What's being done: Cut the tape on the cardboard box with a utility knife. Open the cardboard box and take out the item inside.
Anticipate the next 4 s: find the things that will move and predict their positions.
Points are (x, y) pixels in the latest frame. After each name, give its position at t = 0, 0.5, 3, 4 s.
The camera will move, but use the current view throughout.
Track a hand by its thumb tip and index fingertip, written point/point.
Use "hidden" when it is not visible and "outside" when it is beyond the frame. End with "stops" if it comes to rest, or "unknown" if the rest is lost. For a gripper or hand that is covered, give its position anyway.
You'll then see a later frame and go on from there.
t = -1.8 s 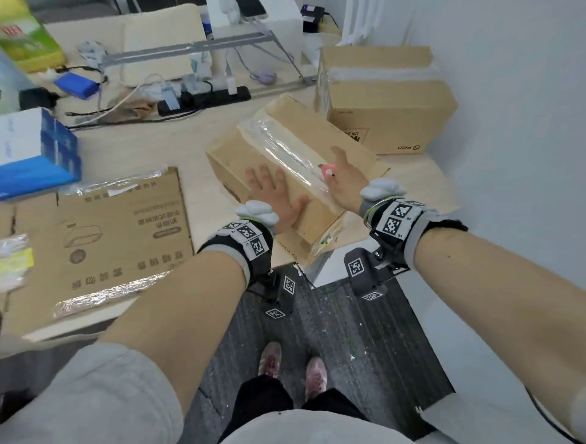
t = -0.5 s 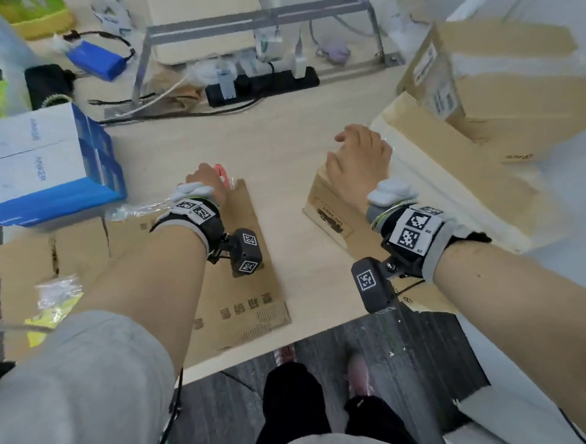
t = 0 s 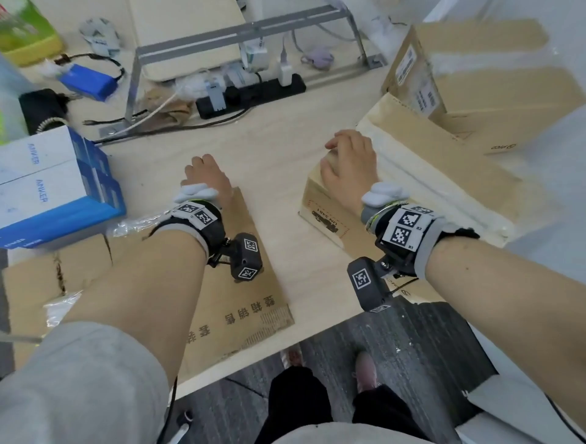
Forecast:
large brown cardboard box: (412, 188) (408, 197) (465, 266) (438, 235)
left hand: (218, 170)/(224, 167) (363, 154)/(370, 139) (460, 317)/(409, 309) (405, 158)/(390, 159)
right hand: (327, 163)/(329, 149) (378, 209)/(418, 182) (479, 344)/(469, 272) (455, 145)/(446, 154)

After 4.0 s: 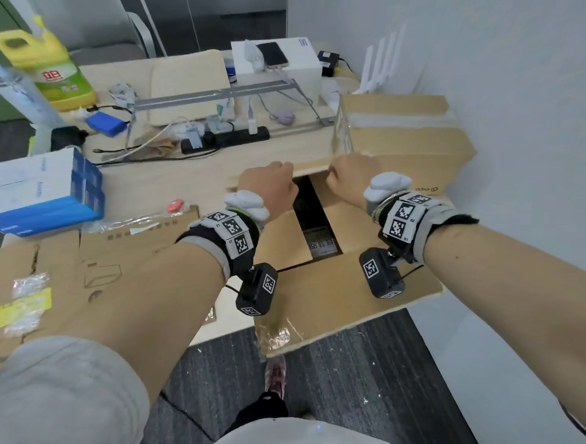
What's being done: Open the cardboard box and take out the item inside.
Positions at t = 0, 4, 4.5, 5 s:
large brown cardboard box: (325, 243) (301, 241) stops
clear tape roll with yellow label: hidden hidden (281, 215) (251, 174)

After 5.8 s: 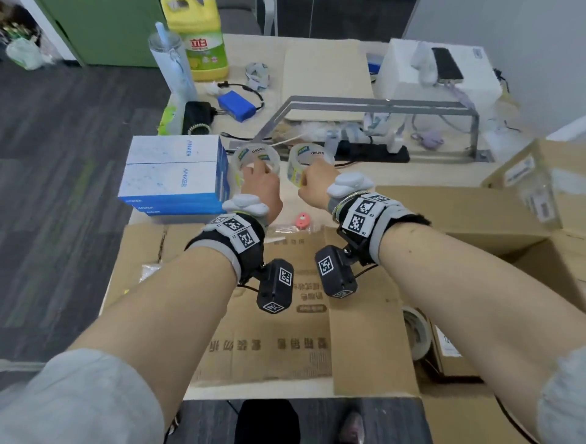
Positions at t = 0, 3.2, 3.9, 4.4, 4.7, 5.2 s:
clear tape roll: (255, 161) (243, 165) stops
clear tape roll with yellow label: (307, 163) (283, 171) stops
clear tape roll: (414, 332) hidden (455, 318) (385, 184) (290, 144) (247, 140)
clear tape roll: hidden (502, 286) (497, 277) (425, 177) (336, 137) (294, 139)
right hand: (308, 184)/(316, 193) (478, 314)/(489, 318) (471, 264)/(493, 271) (422, 180)/(429, 172) (346, 145)/(354, 124) (298, 153)/(297, 151)

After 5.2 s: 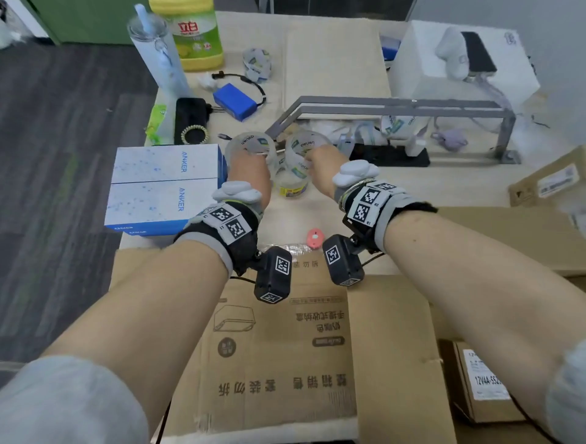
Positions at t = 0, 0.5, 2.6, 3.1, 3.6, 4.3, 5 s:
clear tape roll: (306, 150) (292, 155) stops
small brown box with white label: (494, 380) (494, 380) hidden (496, 367) (496, 363) (489, 341) (552, 291)
right hand: (311, 166)/(309, 162) (297, 169)/(296, 168) unknown

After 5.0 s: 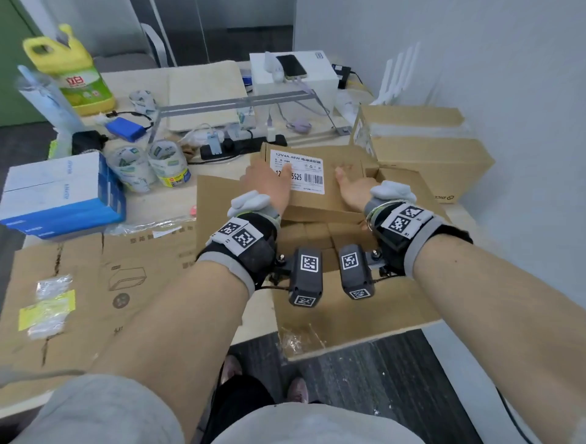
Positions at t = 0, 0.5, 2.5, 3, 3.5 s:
small brown box with white label: (311, 177) (233, 142) (167, 199) stops
left hand: (287, 162)/(262, 165) (198, 139)/(177, 138) (152, 217)/(137, 206) (154, 219)/(143, 204) (155, 223)/(139, 204)
right hand: (338, 168)/(356, 193) (251, 126)/(280, 151) (189, 215)/(205, 203) (188, 221)/(198, 217) (207, 192)/(213, 192)

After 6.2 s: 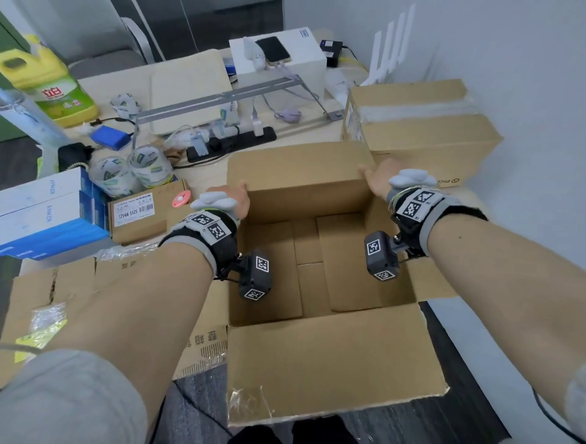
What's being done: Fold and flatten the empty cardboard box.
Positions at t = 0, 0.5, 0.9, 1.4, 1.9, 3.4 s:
large brown cardboard box: (320, 265) (311, 300) (339, 284) (331, 238) (306, 285) (254, 311)

